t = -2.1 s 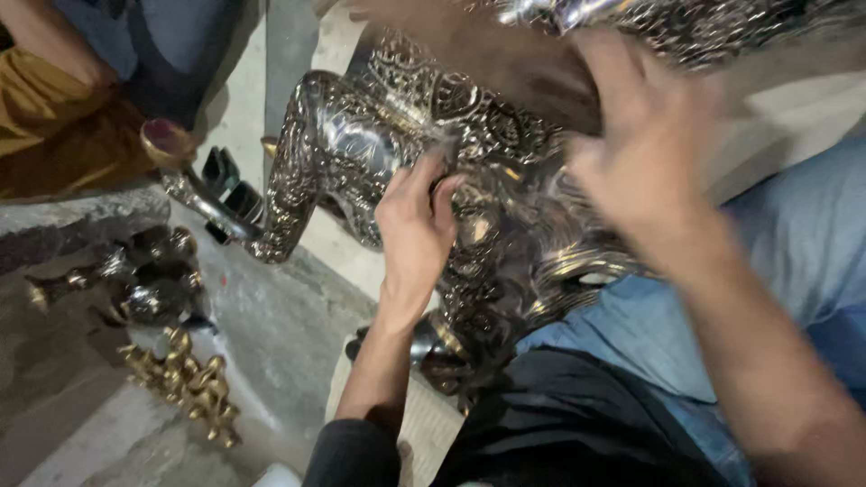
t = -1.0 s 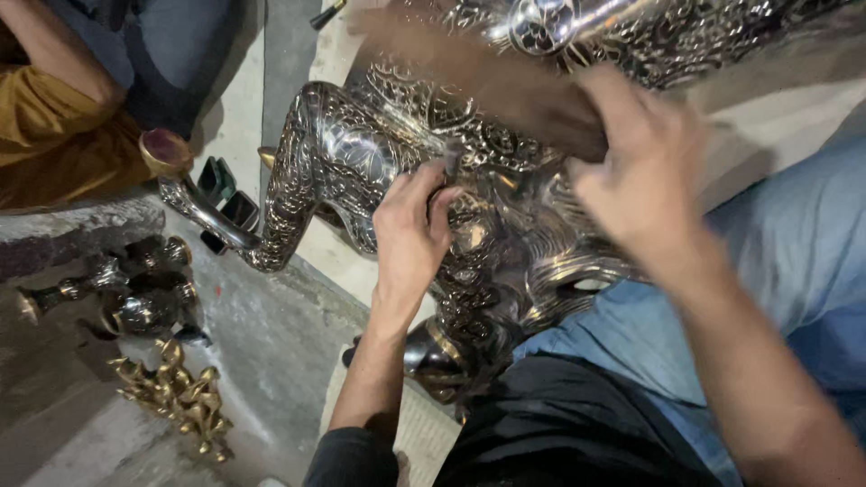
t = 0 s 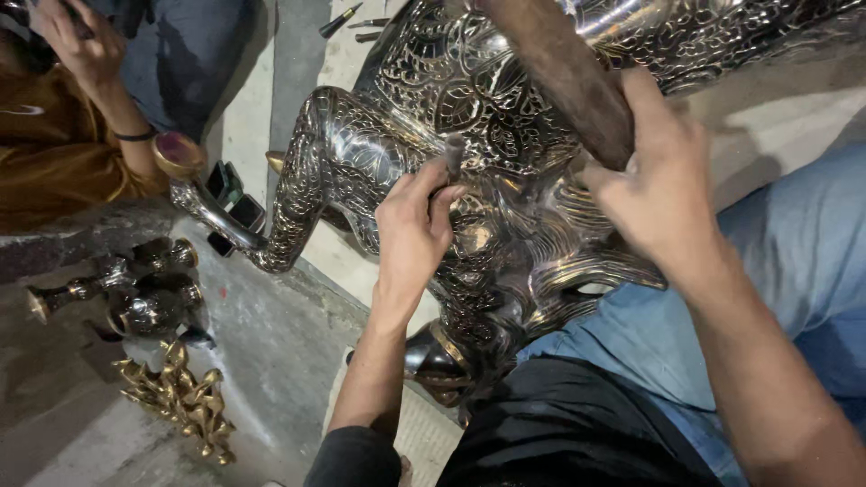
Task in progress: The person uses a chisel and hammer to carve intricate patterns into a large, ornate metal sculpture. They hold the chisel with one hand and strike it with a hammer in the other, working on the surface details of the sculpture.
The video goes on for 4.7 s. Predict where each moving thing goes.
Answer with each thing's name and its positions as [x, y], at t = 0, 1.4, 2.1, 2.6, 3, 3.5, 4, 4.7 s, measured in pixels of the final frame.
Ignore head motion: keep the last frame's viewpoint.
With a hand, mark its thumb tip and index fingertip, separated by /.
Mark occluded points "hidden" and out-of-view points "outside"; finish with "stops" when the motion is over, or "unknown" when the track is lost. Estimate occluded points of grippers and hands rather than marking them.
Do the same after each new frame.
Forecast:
wooden mallet stick: [568, 74] [503, 124] [522, 73] [500, 120] [500, 102] [571, 87] [515, 111] [522, 95]
small metal chisel: [452, 157] [449, 161] [452, 150] [449, 151] [448, 151] [454, 136] stops
right hand: [587, 158]/[611, 105] [630, 169]/[593, 118] [582, 170]/[602, 69] [608, 169]/[569, 94] [594, 174]/[562, 92] [604, 176]/[622, 116] [607, 166]/[592, 116] [591, 164]/[591, 74]

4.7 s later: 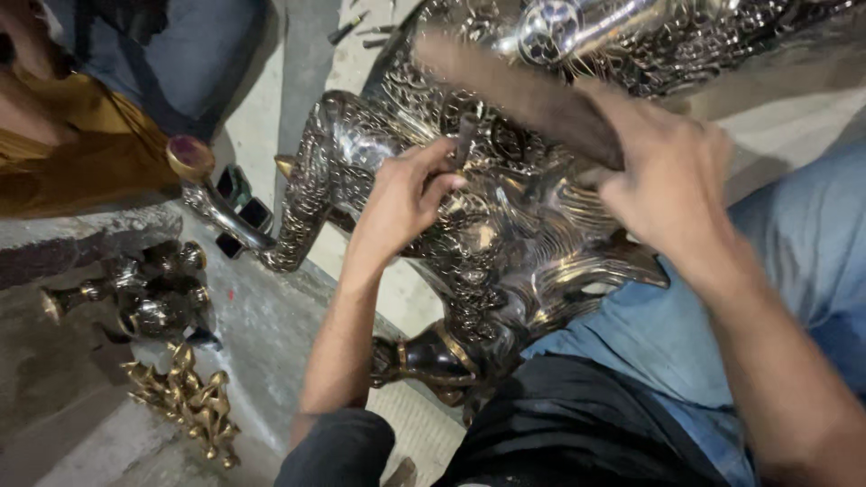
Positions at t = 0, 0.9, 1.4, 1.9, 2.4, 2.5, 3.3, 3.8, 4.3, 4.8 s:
wooden mallet stick: [525, 97] [517, 117] [550, 95] [436, 95] [397, 105] [358, 50] [424, 113] [419, 91] [407, 56] [413, 74]
small metal chisel: [463, 141] [462, 145] [420, 156] [416, 142] [422, 159] [426, 146] [432, 160] [438, 147] [442, 146] [446, 142]
left hand: [461, 177]/[455, 142] [460, 177]/[449, 158] [441, 179]/[414, 151] [446, 167]/[421, 151] [436, 176]/[424, 150] [442, 173]/[429, 154] [445, 178]/[434, 149] [451, 172]/[436, 146] [452, 177]/[439, 146] [455, 178]/[441, 149]
right hand: [593, 165]/[592, 77] [618, 185]/[583, 100] [616, 178]/[623, 105] [559, 125]/[483, 46] [507, 91]/[417, 62] [502, 85]/[416, 15] [544, 124]/[452, 74] [563, 96]/[463, 56] [543, 74]/[465, 26] [548, 85]/[450, 40]

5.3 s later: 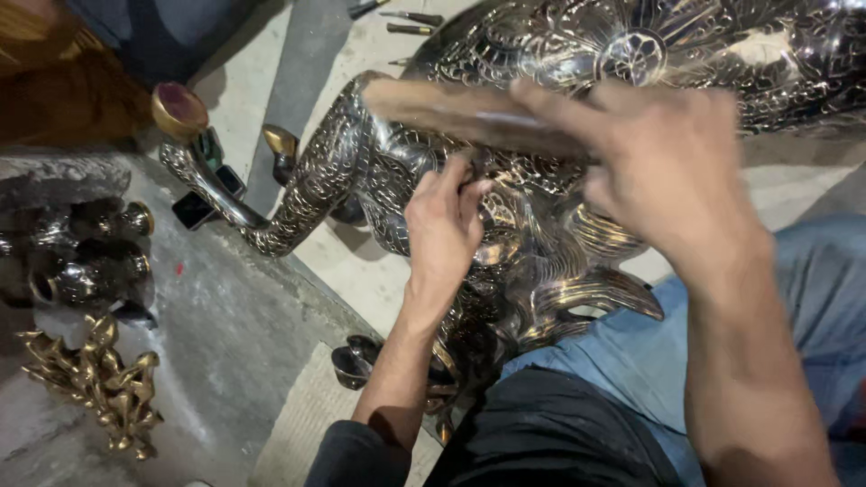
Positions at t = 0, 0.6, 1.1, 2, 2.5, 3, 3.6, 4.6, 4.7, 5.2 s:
wooden mallet stick: [476, 116] [570, 48] [539, 61] [538, 90] [554, 66] [545, 55] [492, 75] [546, 63] [508, 97] [512, 89]
small metal chisel: [474, 162] [476, 149] [475, 147] [463, 148] [473, 141] stops
left hand: [482, 183]/[473, 161] [478, 184]/[471, 156] [476, 180]/[471, 156] [474, 178]/[459, 145] [476, 173]/[468, 144] stops
right hand: [621, 144]/[545, 97] [595, 101]/[548, 32] [609, 133]/[563, 42] [627, 167]/[612, 77] [609, 134]/[580, 36] [620, 124]/[565, 49] [623, 136]/[562, 60] [628, 128]/[575, 56] [633, 146]/[565, 90] [620, 138]/[573, 74]

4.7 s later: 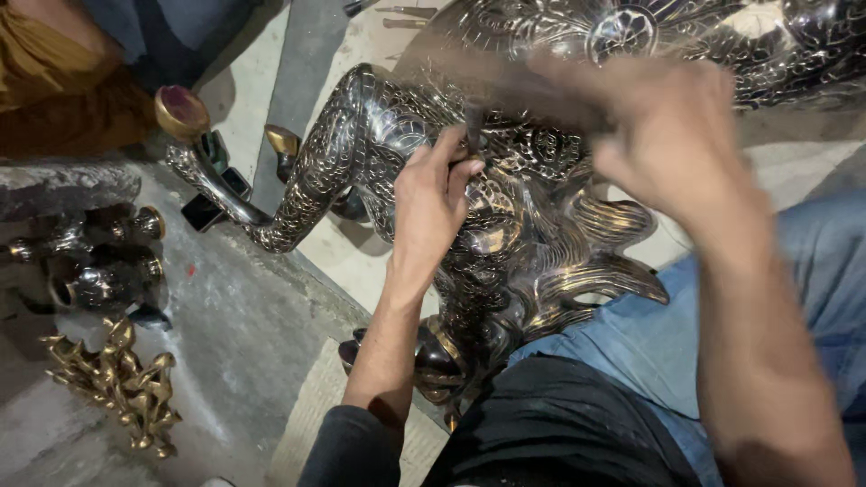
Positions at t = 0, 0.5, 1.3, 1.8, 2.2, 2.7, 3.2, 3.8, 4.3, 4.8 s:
wooden mallet stick: [503, 84] [506, 75] [457, 78] [440, 102] [443, 101] [448, 95] [457, 72] [626, 143] [805, 217] [812, 161]
small metal chisel: [474, 129] [473, 127] [441, 135] [446, 148] [448, 147] [452, 144] [458, 131] [427, 271] [492, 256] [479, 254]
left hand: [472, 161]/[465, 125] [472, 161]/[466, 131] [461, 159]/[441, 133] [456, 168]/[444, 129] [456, 170]/[444, 130] [452, 170]/[445, 125] [459, 166]/[449, 129] [452, 251]/[452, 247] [505, 252]/[498, 238] [500, 250]/[493, 229]
right hand: [632, 127]/[561, 74] [617, 119]/[566, 56] [590, 127]/[521, 52] [535, 83]/[460, 54] [543, 115]/[471, 67] [572, 122]/[487, 66] [566, 104]/[497, 27] [656, 224]/[677, 174] [756, 324]/[831, 302] [830, 299]/outside

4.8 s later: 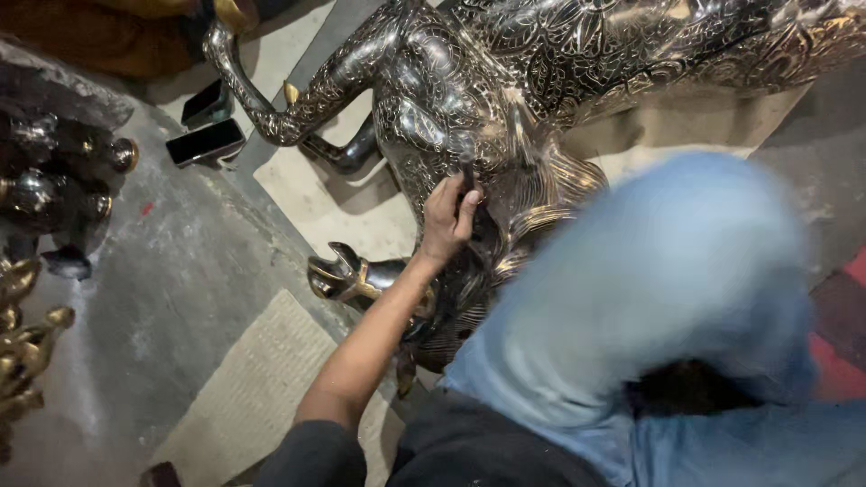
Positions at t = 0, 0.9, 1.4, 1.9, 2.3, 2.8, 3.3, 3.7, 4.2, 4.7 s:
wooden mallet stick: [720, 128] [723, 8] [609, 111] [649, 173] [656, 196] [685, 219] [673, 218] [695, 232] [604, 172] [661, 204]
small metal chisel: [467, 180] [460, 181] [487, 172] [516, 162] [535, 178] [526, 186] [540, 192] stops
left hand: [486, 175]/[482, 159] [474, 170]/[468, 154] [267, 118]/[268, 89] [495, 195]/[508, 156] [494, 189]/[527, 165] [496, 190]/[524, 173] [497, 187]/[531, 176] [501, 186]/[529, 174] [499, 187]/[520, 174] [485, 185]/[521, 175]
right hand: [741, 271]/[792, 249] [667, 84]/[708, 35] [585, 206]/[614, 166] [573, 242]/[596, 230] [588, 247]/[617, 234] [625, 253]/[661, 230] [625, 248]/[651, 224] [636, 244]/[666, 227] [606, 241]/[633, 206] [603, 225]/[659, 189]

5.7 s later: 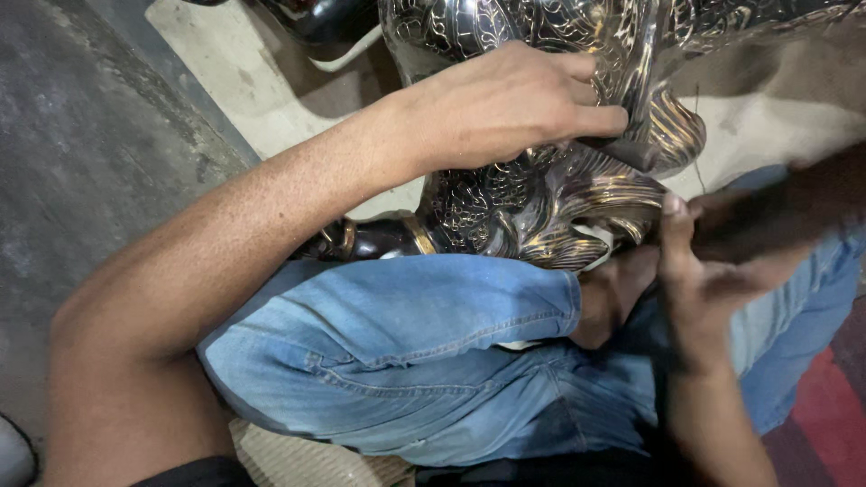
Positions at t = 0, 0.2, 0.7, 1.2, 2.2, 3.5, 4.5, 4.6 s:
wooden mallet stick: [788, 210] [783, 210] [682, 159] [724, 144] [799, 139] [782, 98] [637, 91] [762, 78]
small metal chisel: [620, 147] [620, 148] [623, 147] [615, 142] [595, 100] [591, 101] [558, 104] [564, 99]
left hand: [556, 124]/[603, 117] [550, 129]/[596, 124] [546, 114]/[609, 113] [551, 129]/[594, 120] [552, 125]/[580, 86] [536, 123]/[586, 83] [539, 122]/[574, 85] [537, 125]/[568, 81]
right hand: [668, 207]/[797, 156] [663, 210]/[782, 163] [640, 226]/[706, 168] [657, 213]/[765, 160] [697, 190]/[815, 117] [704, 192]/[756, 116] [702, 201]/[731, 105] [714, 197]/[745, 90]

